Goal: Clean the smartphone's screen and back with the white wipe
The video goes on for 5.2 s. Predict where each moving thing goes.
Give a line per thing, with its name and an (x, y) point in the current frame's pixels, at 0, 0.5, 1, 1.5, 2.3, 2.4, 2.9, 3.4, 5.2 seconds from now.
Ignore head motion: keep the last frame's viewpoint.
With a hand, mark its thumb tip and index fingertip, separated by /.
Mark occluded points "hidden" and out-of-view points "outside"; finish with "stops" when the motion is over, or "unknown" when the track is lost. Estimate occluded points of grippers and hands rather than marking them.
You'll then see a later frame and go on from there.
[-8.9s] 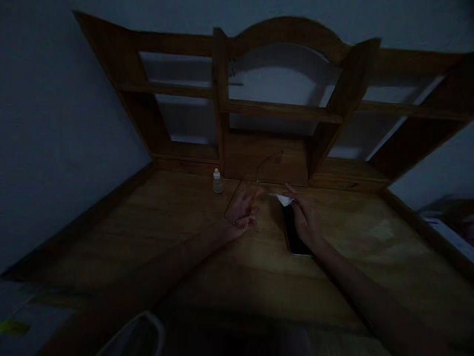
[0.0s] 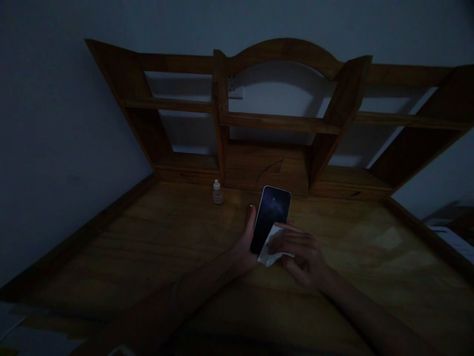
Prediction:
white wipe: (276, 244) (287, 209) (280, 214) (272, 219) (287, 208) (281, 212) (271, 226) (286, 213) (280, 229)
right hand: (284, 256)/(271, 257) (295, 228)/(283, 214) (288, 235)/(275, 216) (284, 239)/(267, 222) (291, 229)/(281, 208) (287, 233)/(275, 212) (283, 245)/(266, 229) (297, 230)/(282, 215) (296, 243)/(277, 233)

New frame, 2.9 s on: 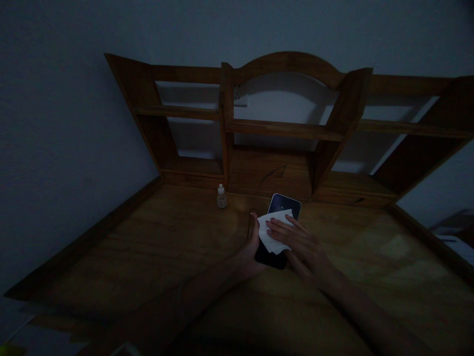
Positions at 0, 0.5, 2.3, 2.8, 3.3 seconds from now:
white wipe: (275, 231) (290, 218) (284, 234) (291, 215) (269, 239)
left hand: (256, 213)/(284, 220) (255, 213)/(291, 222) (254, 213)/(288, 225) (261, 215)/(295, 227) (263, 225)/(277, 219)
right hand: (287, 250)/(270, 234) (301, 236)/(286, 220) (300, 249)/(280, 238) (293, 235)/(283, 212) (279, 258)/(262, 238)

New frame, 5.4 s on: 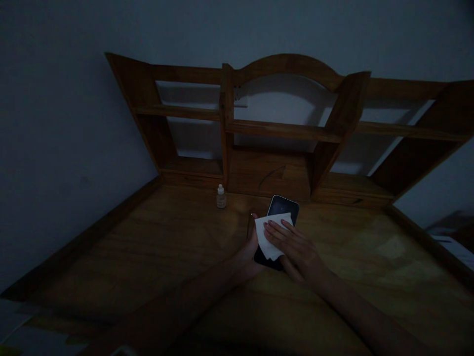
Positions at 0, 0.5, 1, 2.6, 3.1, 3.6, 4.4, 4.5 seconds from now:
black smartphone: (277, 232) (274, 231) (272, 229) hidden (262, 221) (270, 227) (273, 232) (273, 232)
white wipe: (273, 235) (266, 246) (265, 256) (263, 257) (278, 252) (286, 229) (297, 210) (297, 210)
right hand: (282, 254)/(266, 234) (278, 265)/(258, 247) (279, 274)/(257, 256) (275, 277)/(254, 257) (289, 273)/(272, 252) (293, 245)/(281, 226) (299, 231)/(294, 208) (299, 232)/(294, 207)

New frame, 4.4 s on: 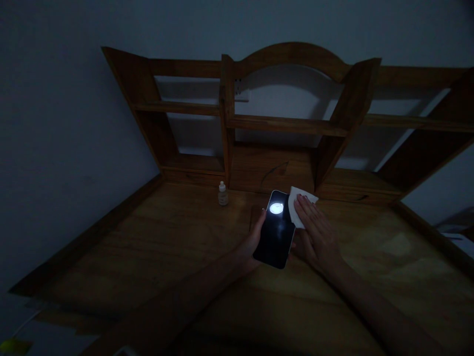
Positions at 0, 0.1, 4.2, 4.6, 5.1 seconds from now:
white wipe: (301, 207) (301, 207) (297, 210) (295, 210) (278, 225)
left hand: (263, 210)/(290, 224) (264, 211)/(290, 224) (260, 207)/(287, 219) (263, 208)/(287, 217) (264, 208)/(281, 213)
right hand: (302, 229)/(297, 205) (302, 229)/(298, 204) (302, 231)/(293, 208) (299, 232)/(291, 208) (285, 245)/(271, 222)

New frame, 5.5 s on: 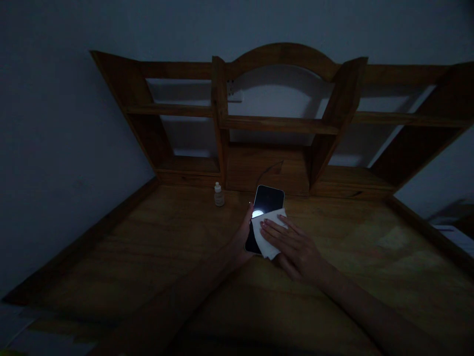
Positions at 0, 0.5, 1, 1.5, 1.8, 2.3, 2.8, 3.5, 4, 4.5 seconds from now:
black smartphone: (265, 221) (259, 213) (261, 215) (268, 223) (267, 222) (268, 222) (262, 218) (267, 220) (270, 225) (272, 228)
white wipe: (269, 233) (271, 243) (273, 240) (277, 223) (290, 206) (279, 221) (275, 239) (290, 250) (308, 212) (308, 205)
left hand: (259, 207)/(273, 216) (247, 200)/(273, 210) (249, 201)/(275, 213) (257, 205)/(278, 211) (256, 206)/(280, 216) (256, 205)/(278, 211) (251, 203)/(271, 214) (254, 204)/(278, 213) (258, 206)/(284, 217) (260, 209)/(288, 221)
right hand: (278, 253)/(262, 233) (283, 261)/(265, 247) (283, 259)/(267, 244) (285, 242)/(272, 220) (295, 228)/(287, 204) (288, 240)/(274, 218) (287, 256)/(269, 239) (305, 245)/(294, 245) (313, 208)/(306, 208) (308, 216)/(304, 204)

